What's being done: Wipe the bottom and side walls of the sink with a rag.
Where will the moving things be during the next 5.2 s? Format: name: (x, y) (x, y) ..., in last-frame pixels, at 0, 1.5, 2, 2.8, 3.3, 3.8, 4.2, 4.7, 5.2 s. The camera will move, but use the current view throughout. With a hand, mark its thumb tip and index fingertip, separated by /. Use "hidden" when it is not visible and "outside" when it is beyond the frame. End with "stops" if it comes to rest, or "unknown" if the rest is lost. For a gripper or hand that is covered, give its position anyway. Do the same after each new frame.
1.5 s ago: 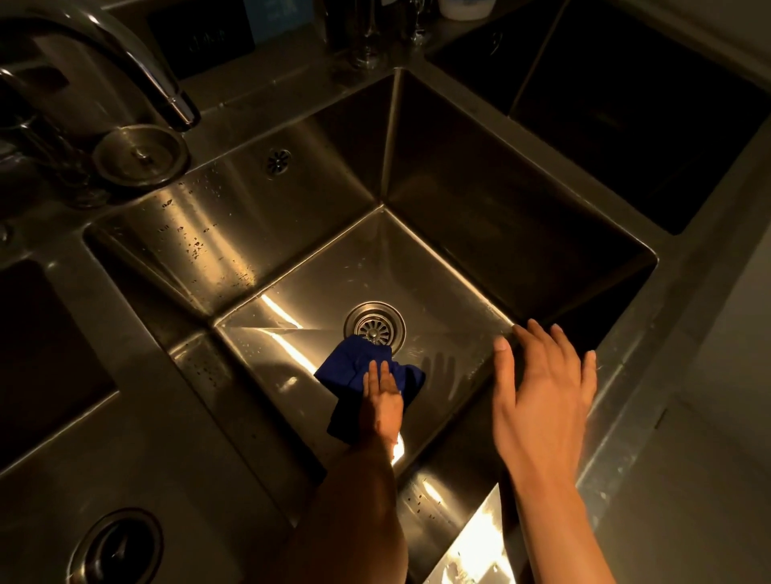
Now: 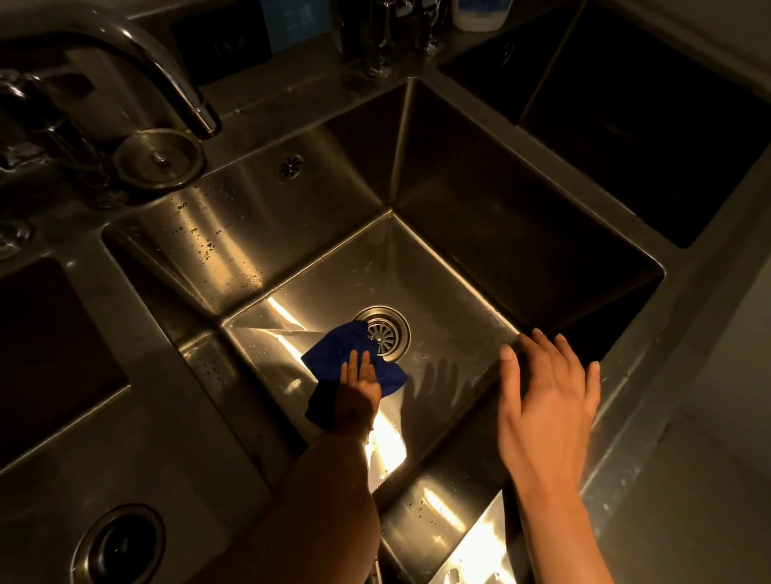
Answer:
blue rag: (346, 362) (328, 332) (323, 333) (318, 316) (312, 330) (315, 330) (315, 323) (319, 308) (335, 295)
left hand: (356, 414)/(360, 400) (341, 352)/(333, 319) (337, 354)/(329, 320) (326, 336)/(326, 306) (326, 351)/(325, 317) (327, 354)/(325, 318) (323, 349)/(324, 308) (329, 327)/(326, 295) (347, 304)/(342, 278)

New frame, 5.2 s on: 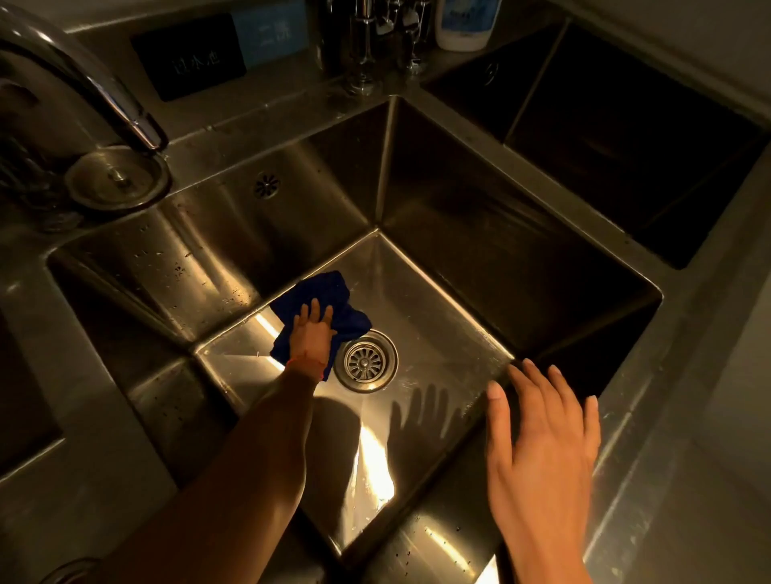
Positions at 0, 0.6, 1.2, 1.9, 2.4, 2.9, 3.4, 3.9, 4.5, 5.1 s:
blue rag: (318, 318) (367, 311) (418, 345) (405, 377) (381, 397) (350, 402) (307, 366) (311, 335) (343, 313) (312, 328)
left hand: (331, 327)/(325, 299) (376, 323)/(375, 298) (422, 358)/(425, 335) (405, 394)/(409, 365) (382, 416)/(383, 385) (368, 418)/(346, 388) (327, 377)/(309, 349) (327, 342)/(316, 319) (350, 328)/(349, 297) (323, 347)/(314, 312)

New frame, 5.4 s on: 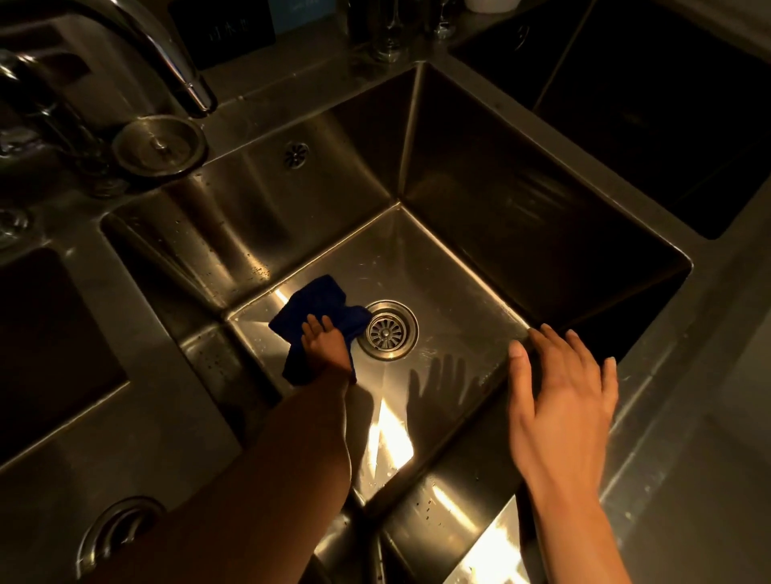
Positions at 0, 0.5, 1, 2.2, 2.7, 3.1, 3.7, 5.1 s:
blue rag: (317, 323) (339, 357) (375, 376) (436, 336) (436, 305) (421, 285) (385, 280) (349, 307)
left hand: (337, 340)/(322, 310) (370, 377)/(345, 350) (392, 391)/(379, 360) (438, 351)/(447, 323) (438, 314)/(447, 294) (421, 296)/(429, 274) (385, 302)/(394, 269) (366, 323)/(356, 290)

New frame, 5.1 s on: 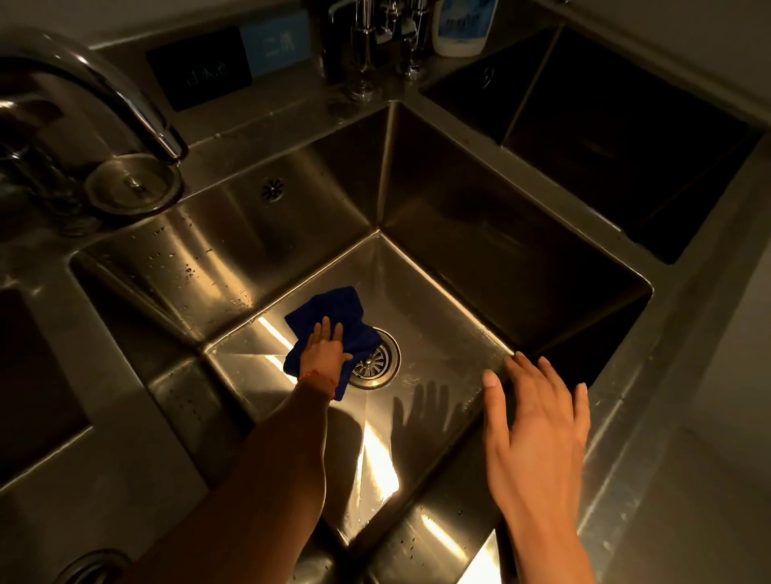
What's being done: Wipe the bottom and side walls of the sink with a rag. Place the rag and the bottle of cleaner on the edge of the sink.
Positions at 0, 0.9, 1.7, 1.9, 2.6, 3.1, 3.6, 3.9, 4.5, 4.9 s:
blue rag: (330, 335) (332, 325) (371, 297) (390, 300) (462, 318) (455, 300) (483, 263) (538, 229) (641, 154) (608, 123)
left hand: (347, 350)/(337, 317) (340, 344)/(344, 306) (345, 300)/(354, 254) (347, 344)/(366, 284) (413, 297)/(461, 262) (420, 344)/(443, 246) (485, 268)/(468, 167) (500, 252)/(514, 195) (576, 184)/(619, 113) (559, 196)/(585, 96)
right hand: (491, 373)/(503, 355) (483, 374)/(493, 360) (476, 369)/(492, 330) (478, 334)/(497, 287) (452, 309)/(469, 178) (479, 306)/(484, 239) (521, 264)/(530, 194) (568, 242)/(577, 161) (650, 173)/(636, 73) (628, 141)/(638, 87)

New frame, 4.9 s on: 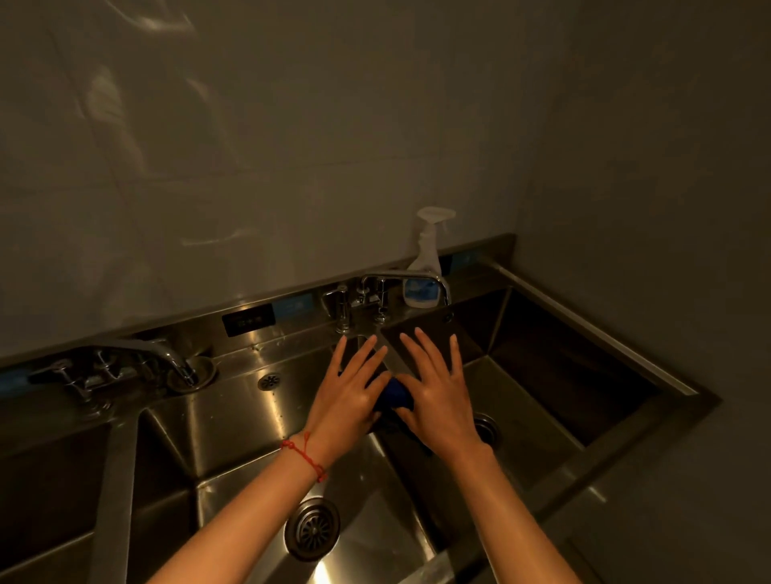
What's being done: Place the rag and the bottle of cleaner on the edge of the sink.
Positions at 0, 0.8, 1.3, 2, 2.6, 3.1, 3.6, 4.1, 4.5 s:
blue rag: (392, 397) (475, 363) (492, 346) (487, 328) (502, 308) (499, 287) (475, 274) (463, 275) (455, 275)
left hand: (369, 431)/(381, 382) (455, 396)/(458, 357) (468, 369)/(468, 334) (484, 357)/(473, 312) (498, 333)/(489, 308) (493, 310)/(488, 295) (475, 275)/(460, 261) (463, 271)/(447, 259) (451, 268)/(439, 259)
right hand: (400, 409)/(400, 384) (491, 375)/(481, 340) (487, 360)/(477, 315) (503, 339)/(498, 313) (505, 316)/(492, 290) (497, 257)/(491, 243) (475, 246)/(472, 236) (455, 246)/(451, 236) (440, 243)/(439, 233)

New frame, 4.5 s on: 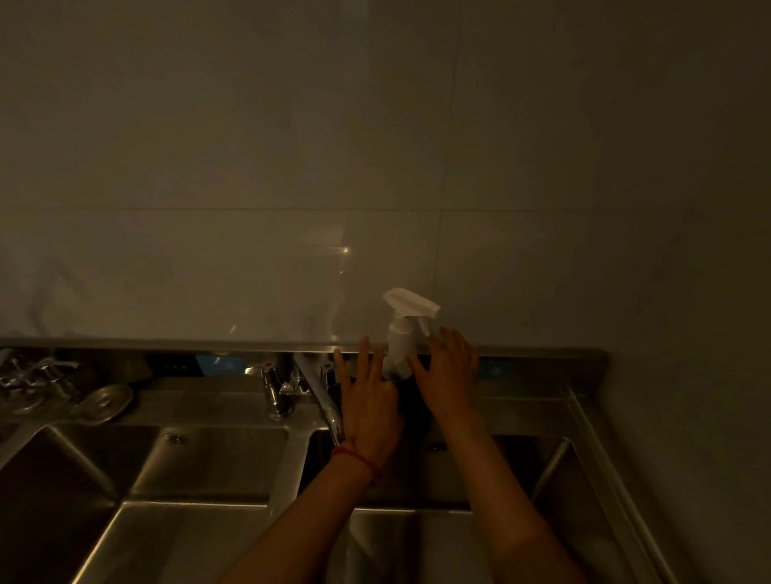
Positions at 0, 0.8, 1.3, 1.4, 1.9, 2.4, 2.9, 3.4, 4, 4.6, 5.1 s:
blue rag: (412, 408) (410, 403) (411, 411) (413, 415) (434, 449) (444, 524) outside outside outside outside outside
white spray bottle of cleaner with blue label: (401, 356) (400, 356) (401, 365) (402, 368) (420, 391) (429, 428) (364, 489) outside outside outside outside
left hand: (406, 397)/(401, 372) (397, 385)/(394, 367) (405, 394)/(402, 354) (405, 398)/(402, 360) (429, 433)/(420, 406) (436, 505)/(429, 436) outside/(342, 524) outside outside outside outside
right hand: (411, 348)/(426, 327) (390, 342)/(409, 321) (391, 351)/(421, 326) (392, 352)/(429, 322) (410, 374)/(447, 344) (414, 415)/(457, 379) (321, 497)/(374, 444) outside/(91, 544) outside outside outside

